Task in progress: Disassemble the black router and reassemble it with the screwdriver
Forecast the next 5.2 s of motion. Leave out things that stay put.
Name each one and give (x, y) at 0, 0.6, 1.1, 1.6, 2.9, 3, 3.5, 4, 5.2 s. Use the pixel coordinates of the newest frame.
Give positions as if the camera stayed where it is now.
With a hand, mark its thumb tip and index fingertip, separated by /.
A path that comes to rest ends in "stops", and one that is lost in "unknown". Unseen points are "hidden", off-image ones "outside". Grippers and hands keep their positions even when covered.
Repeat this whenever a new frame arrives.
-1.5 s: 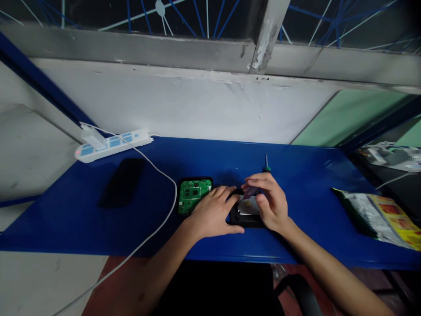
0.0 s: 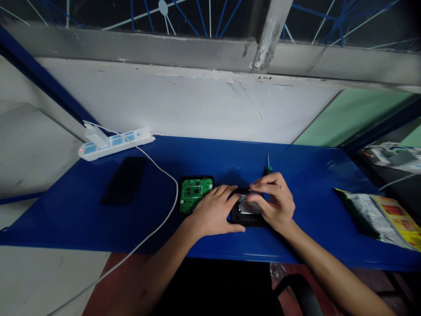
red and purple clear-handled screwdriver: (252, 193) (250, 193) (252, 193) (252, 192) (253, 191) (253, 190) (257, 186) (265, 171) (261, 176)
left hand: (244, 231)/(243, 196) (245, 231)/(242, 197) (245, 231)/(242, 197) (245, 231)/(242, 197) (244, 231)/(241, 197) (244, 231)/(241, 197) (245, 231)/(242, 195) (248, 216)/(242, 191) (244, 231)/(242, 192)
right hand: (246, 196)/(252, 188) (255, 190)/(255, 181) (249, 196)/(252, 187) (251, 191)/(252, 181) (261, 188)/(259, 177) (261, 189)/(257, 177) (266, 184)/(266, 173) (275, 168)/(277, 161) (256, 176)/(256, 172)

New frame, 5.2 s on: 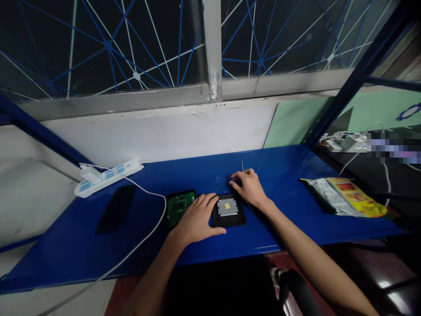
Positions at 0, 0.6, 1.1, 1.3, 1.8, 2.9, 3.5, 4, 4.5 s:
silver metal plate with yellow pad: (228, 207) (228, 207) (227, 205) (227, 205) (223, 195) (223, 193) (223, 197) stops
left hand: (226, 233)/(221, 198) (225, 232)/(221, 199) (223, 234)/(220, 199) (224, 234)/(220, 195) (222, 207)/(221, 183) (222, 202)/(221, 186) (224, 205)/(224, 190) (231, 213)/(225, 187) (225, 208)/(221, 188)
right hand: (232, 182)/(231, 179) (229, 213)/(230, 196) (231, 217)/(228, 200) (231, 216)/(228, 198) (226, 205)/(224, 186) (230, 205)/(228, 184) (227, 211)/(223, 189) (224, 213)/(222, 185) (227, 205)/(224, 188)

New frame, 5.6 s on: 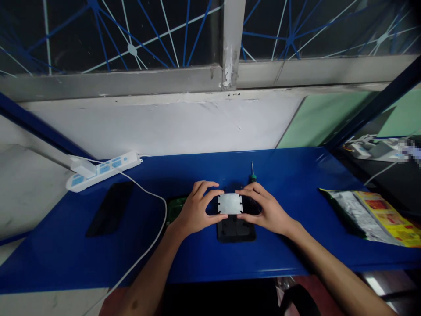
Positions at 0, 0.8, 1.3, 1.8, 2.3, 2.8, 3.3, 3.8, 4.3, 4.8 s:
silver metal plate with yellow pad: (230, 204) (233, 208) (232, 208) (232, 205) (232, 205) (232, 212) (235, 217) stops
green-handled screwdriver: (253, 177) (253, 177) (253, 177) (253, 177) (253, 177) (253, 177) (253, 177) (253, 177) (253, 177) (245, 178)
left hand: (225, 213)/(224, 195) (237, 222)/(230, 199) (237, 223)/(231, 199) (227, 215)/(227, 199) (227, 216)/(227, 199) (230, 224)/(228, 207) (231, 231)/(229, 213) (233, 231)/(232, 212) stops
right hand: (240, 216)/(237, 193) (237, 234)/(232, 193) (236, 221)/(235, 198) (240, 215)/(238, 195) (240, 215)/(238, 196) (241, 221)/(237, 198) (250, 192)/(247, 185) (248, 193)/(247, 186) (245, 198)/(242, 190) (242, 194)/(240, 186)

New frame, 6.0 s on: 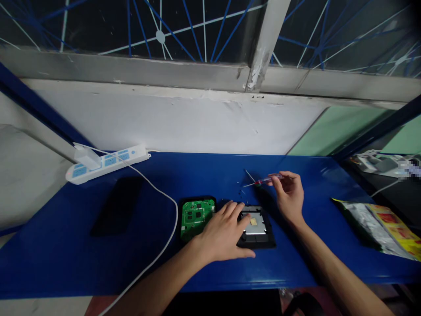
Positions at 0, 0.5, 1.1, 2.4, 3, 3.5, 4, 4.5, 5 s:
red and purple clear-handled screwdriver: (264, 181) (262, 183) (275, 190) (280, 196) (280, 195) (279, 195) (281, 197) (279, 199) (272, 201)
left hand: (256, 259)/(250, 216) (256, 260)/(250, 217) (252, 258)/(248, 218) (263, 264)/(258, 221) (267, 262)/(260, 218) (264, 258)/(261, 219) (263, 257)/(261, 219) (263, 256)/(258, 221) (254, 261)/(249, 213)
right hand: (274, 178)/(281, 175) (271, 180)/(279, 177) (286, 180)/(287, 175) (286, 186)/(288, 182) (286, 186)/(289, 182) (286, 186)/(289, 182) (287, 188)/(289, 183) (285, 194)/(286, 185) (273, 200)/(272, 186)

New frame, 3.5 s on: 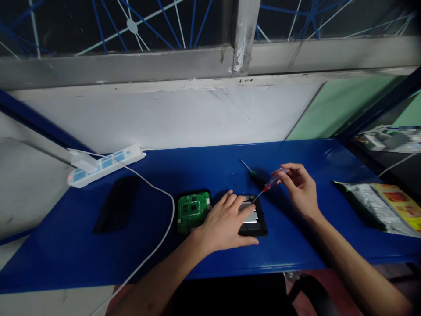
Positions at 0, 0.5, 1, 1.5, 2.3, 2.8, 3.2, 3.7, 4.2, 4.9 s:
red and purple clear-handled screwdriver: (271, 183) (272, 184) (268, 186) (260, 188) (262, 187) (262, 190) stops
left hand: (259, 245)/(256, 208) (258, 244)/(256, 208) (258, 243)/(252, 210) (249, 248)/(243, 203) (246, 246)/(242, 204) stops
right hand: (280, 173)/(283, 168) (279, 174)/(283, 169) (277, 180)/(278, 172) (264, 188)/(262, 173) (263, 192)/(265, 179) (265, 194)/(266, 179) (273, 191)/(268, 177) (275, 190)/(268, 175) (268, 192)/(266, 179) (267, 191)/(269, 175)

